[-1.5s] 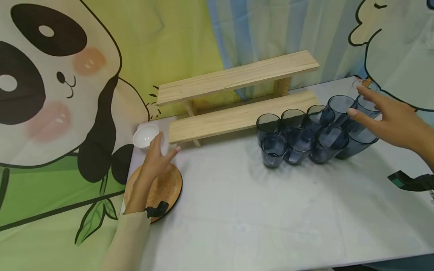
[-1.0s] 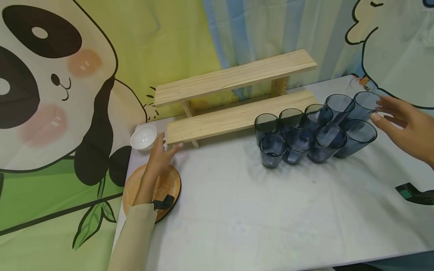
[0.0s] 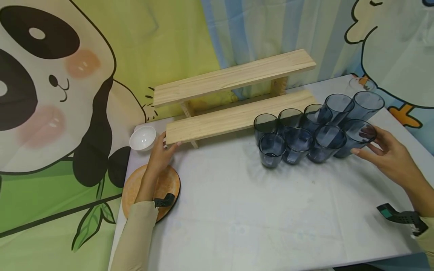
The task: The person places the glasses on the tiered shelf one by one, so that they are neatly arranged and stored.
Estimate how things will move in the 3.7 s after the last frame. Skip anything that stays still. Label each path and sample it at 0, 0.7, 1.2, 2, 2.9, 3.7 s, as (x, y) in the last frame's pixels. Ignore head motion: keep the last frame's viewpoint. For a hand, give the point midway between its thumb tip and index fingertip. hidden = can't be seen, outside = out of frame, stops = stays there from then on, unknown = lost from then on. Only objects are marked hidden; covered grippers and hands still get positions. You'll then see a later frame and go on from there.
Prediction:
blue-gray glass tumbler: (355, 138) (355, 138) (356, 138) (365, 134) (379, 87) (296, 78)
right hand: (360, 137) (352, 140) (352, 140) (364, 135) (381, 83) (295, 78)

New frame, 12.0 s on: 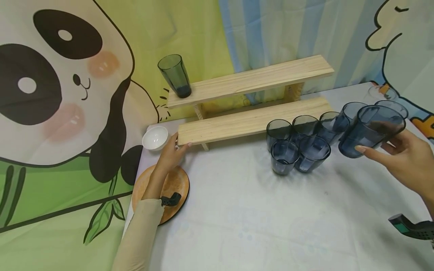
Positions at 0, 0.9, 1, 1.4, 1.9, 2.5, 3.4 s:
blue-gray glass tumbler: (370, 131) (316, 87) (308, 83) (276, 64) (239, 61) (214, 65) (202, 70)
right hand: (365, 135) (312, 90) (303, 86) (271, 69) (237, 65) (212, 66) (201, 68)

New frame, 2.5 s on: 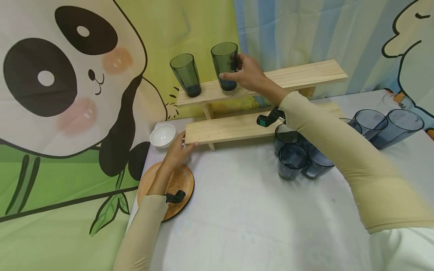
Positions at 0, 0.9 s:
blue-gray glass tumbler: (226, 66) (213, 70)
right hand: (223, 67) (212, 68)

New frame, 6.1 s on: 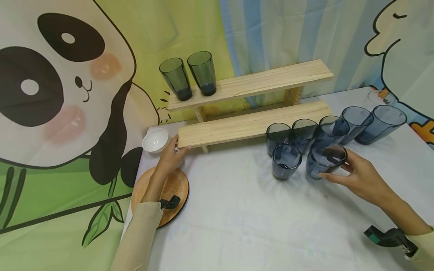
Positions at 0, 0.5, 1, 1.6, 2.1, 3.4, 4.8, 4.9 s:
blue-gray glass tumbler: (325, 160) (335, 147) (317, 86) (258, 65) (239, 65) (235, 67) stops
right hand: (324, 164) (332, 151) (313, 90) (254, 64) (236, 65) (255, 65) (288, 166) (286, 165)

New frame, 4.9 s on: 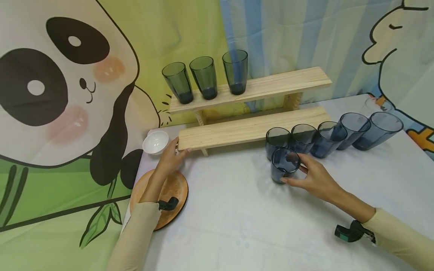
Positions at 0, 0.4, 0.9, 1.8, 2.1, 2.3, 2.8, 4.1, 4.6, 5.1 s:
blue-gray glass tumbler: (285, 166) (284, 165) (284, 166) (283, 173) (278, 180) (278, 178) (289, 132) (271, 67) stops
right hand: (284, 169) (283, 168) (282, 169) (281, 177) (277, 184) (275, 182) (286, 137) (267, 69) (268, 66) (274, 63)

